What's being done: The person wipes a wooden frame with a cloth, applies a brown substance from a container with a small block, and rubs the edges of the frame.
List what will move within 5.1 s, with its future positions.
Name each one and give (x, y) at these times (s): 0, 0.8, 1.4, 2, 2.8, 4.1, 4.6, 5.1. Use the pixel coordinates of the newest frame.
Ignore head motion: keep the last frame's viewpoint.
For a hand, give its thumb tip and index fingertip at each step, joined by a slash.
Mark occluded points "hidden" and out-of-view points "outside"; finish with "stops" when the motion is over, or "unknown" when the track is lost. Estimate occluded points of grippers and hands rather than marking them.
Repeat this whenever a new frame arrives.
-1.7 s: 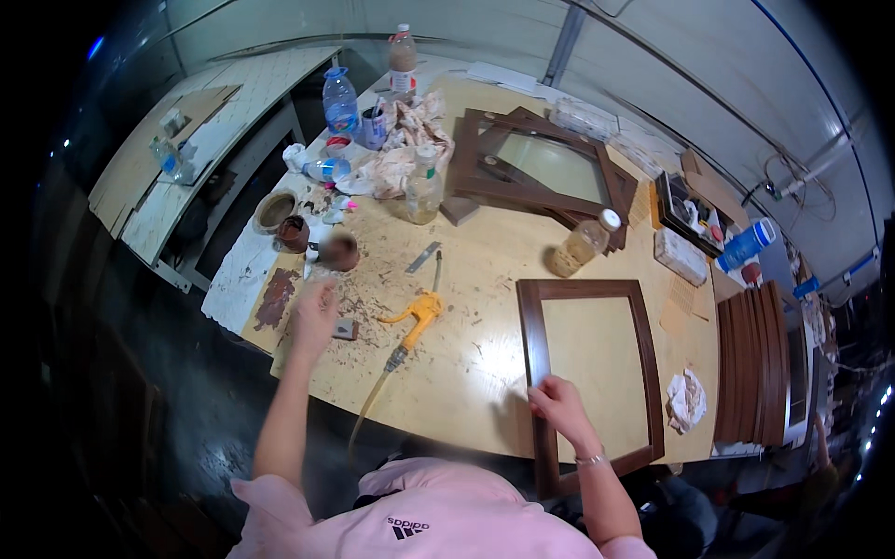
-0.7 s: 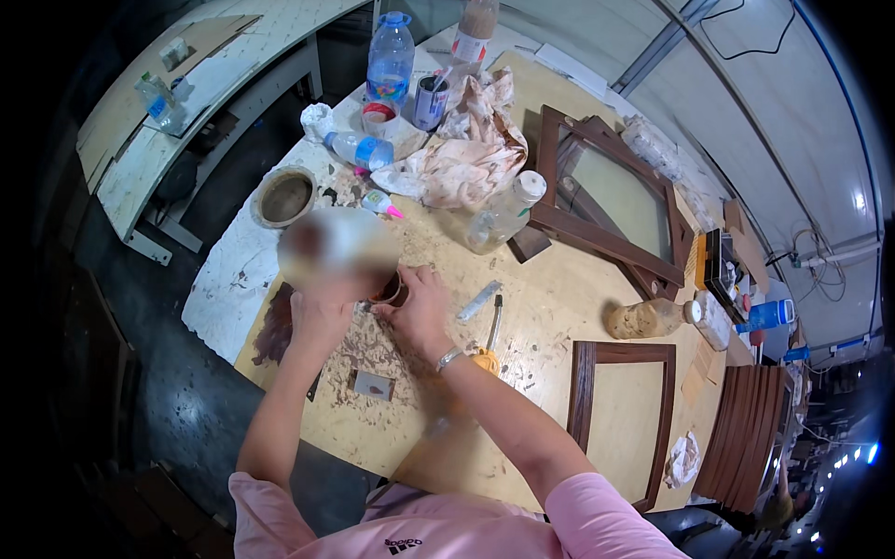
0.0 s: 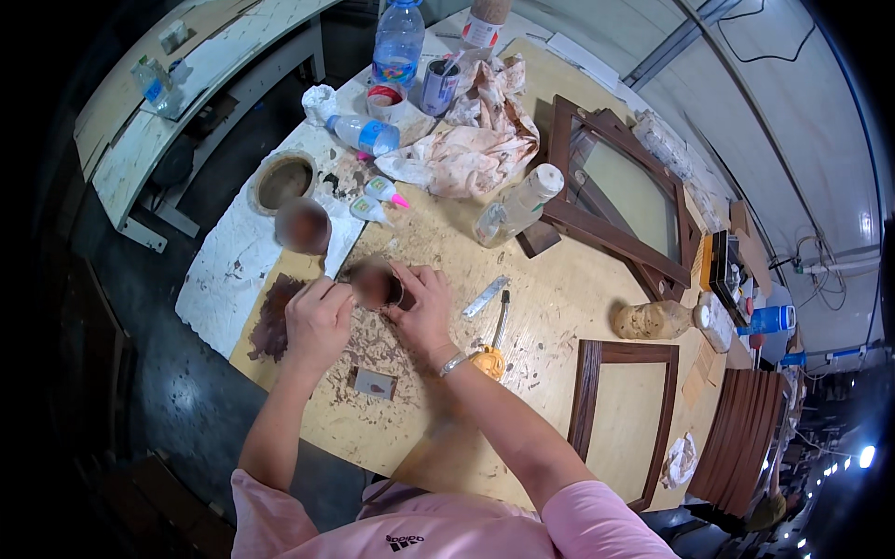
filler-stained metal blade: (350, 284) (359, 295) (375, 281) (382, 286) (380, 288) (374, 282) (382, 291) (378, 290)
left hand: (350, 298)/(349, 294) (353, 302)/(352, 298) (360, 291)/(360, 288) (365, 291)/(366, 290) (369, 287)/(368, 281) (362, 288)/(359, 289) stops

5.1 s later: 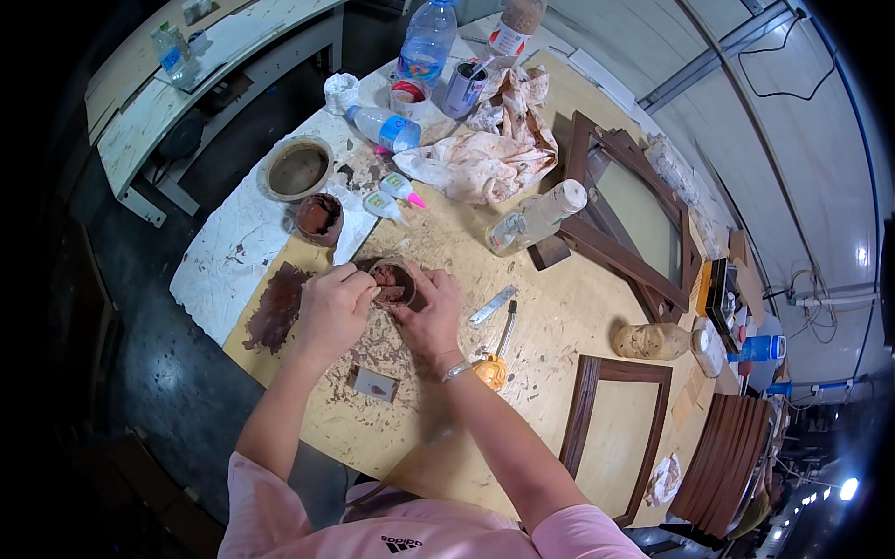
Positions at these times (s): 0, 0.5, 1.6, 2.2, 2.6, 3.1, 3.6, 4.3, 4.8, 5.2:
filler-stained metal blade: (387, 289) (387, 291) (381, 292) (377, 287) (383, 281) (382, 287) (379, 292) (366, 292) (341, 268) (376, 318)
left hand: (371, 290)/(369, 286) (368, 288)/(370, 284) (360, 288)/(360, 290) (355, 286)/(356, 288) (371, 287)/(368, 287) (370, 288)/(367, 285) (358, 290)/(360, 292) (347, 290)/(349, 293) (325, 273)/(322, 275) (453, 287)/(464, 291)
right hand: (397, 309)/(406, 261) (396, 309)/(404, 262) (395, 311)/(405, 262) (397, 310)/(406, 262) (395, 310)/(407, 262) (396, 311)/(405, 262) (396, 310)/(406, 261) (390, 310)/(406, 265) (456, 330)/(482, 301) (612, 465)/(629, 462)

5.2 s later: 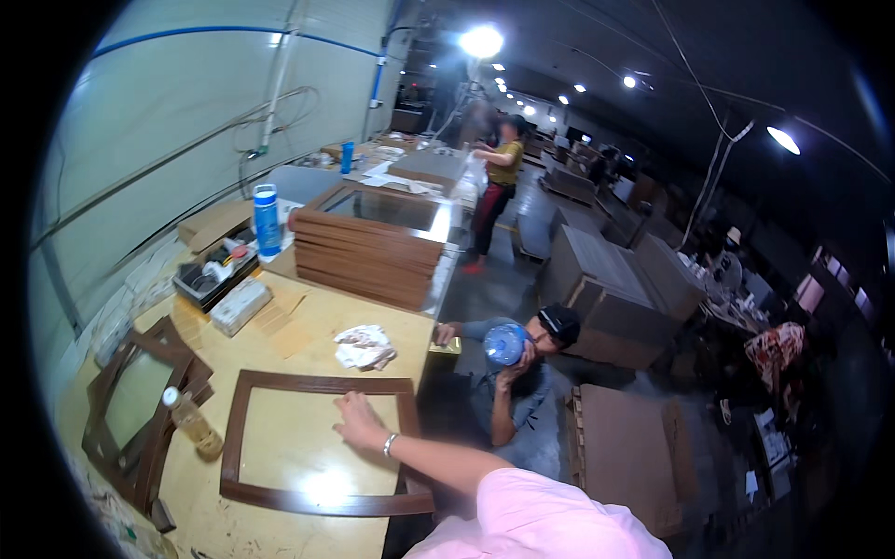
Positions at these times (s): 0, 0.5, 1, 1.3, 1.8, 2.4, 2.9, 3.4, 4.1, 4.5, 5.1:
filler-stained metal blade: outside outside outside outside outside (446, 527) (441, 499) (438, 558) outside stops
wooden door frame with glass: (319, 443) (318, 450) (336, 463) (342, 477) (342, 476) (338, 477) (340, 481) (336, 481) (335, 481) (334, 481) (343, 482)
left hand: outside outside/(248, 549) outside outside outside (465, 534)/(454, 536) (452, 509)/(448, 507) outside outside stops
right hand: (337, 425)/(336, 403) (375, 406)/(372, 390) (397, 419)/(388, 406) (409, 439)/(401, 426) (402, 437)/(394, 428) (374, 441)/(366, 424) (364, 430)/(354, 416) (365, 426)/(356, 415) stops

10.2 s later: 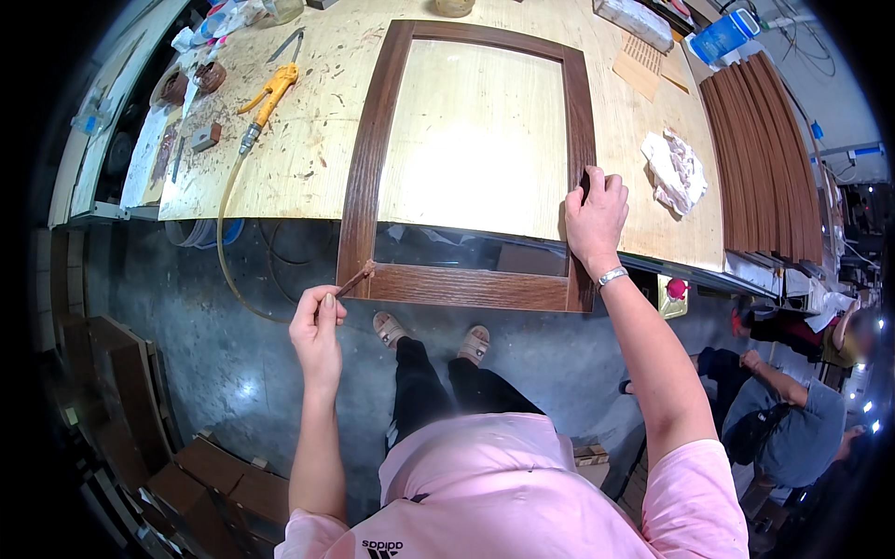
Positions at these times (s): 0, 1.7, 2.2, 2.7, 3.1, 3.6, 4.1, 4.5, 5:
filler-stained metal blade: (352, 282) (359, 281) (358, 283) (354, 283) (355, 283) (332, 293) (354, 263) (332, 263) (303, 263)
left hand: (329, 294)/(338, 292) (343, 304)/(344, 293) (340, 308)/(343, 296) (333, 298)/(342, 291) (335, 299)/(342, 292) (331, 312)/(334, 303) (340, 282)/(340, 276) (326, 280)/(327, 272) (324, 283)/(324, 263)

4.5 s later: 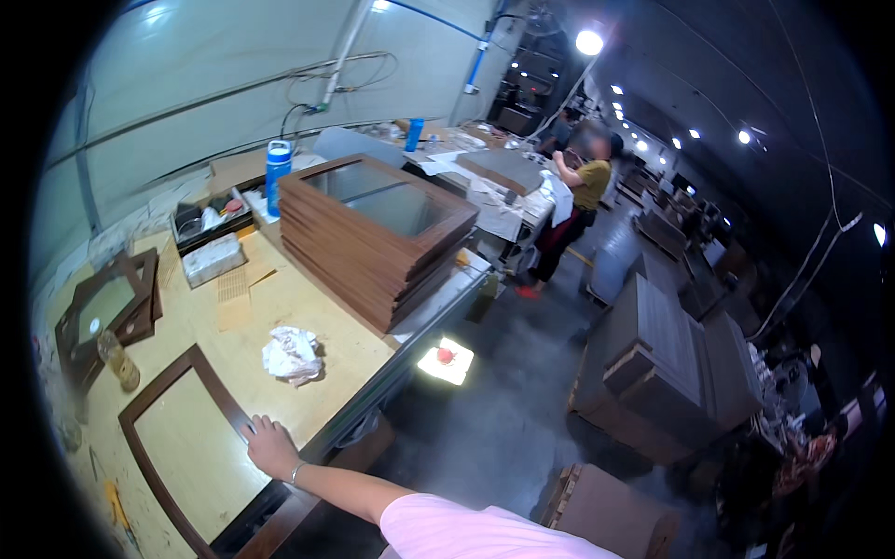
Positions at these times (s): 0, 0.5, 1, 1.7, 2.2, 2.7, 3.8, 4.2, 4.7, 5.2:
right hand: (256, 445)/(251, 430) (253, 445)/(249, 431) (269, 435)/(267, 428) (154, 478)/(142, 459) unknown

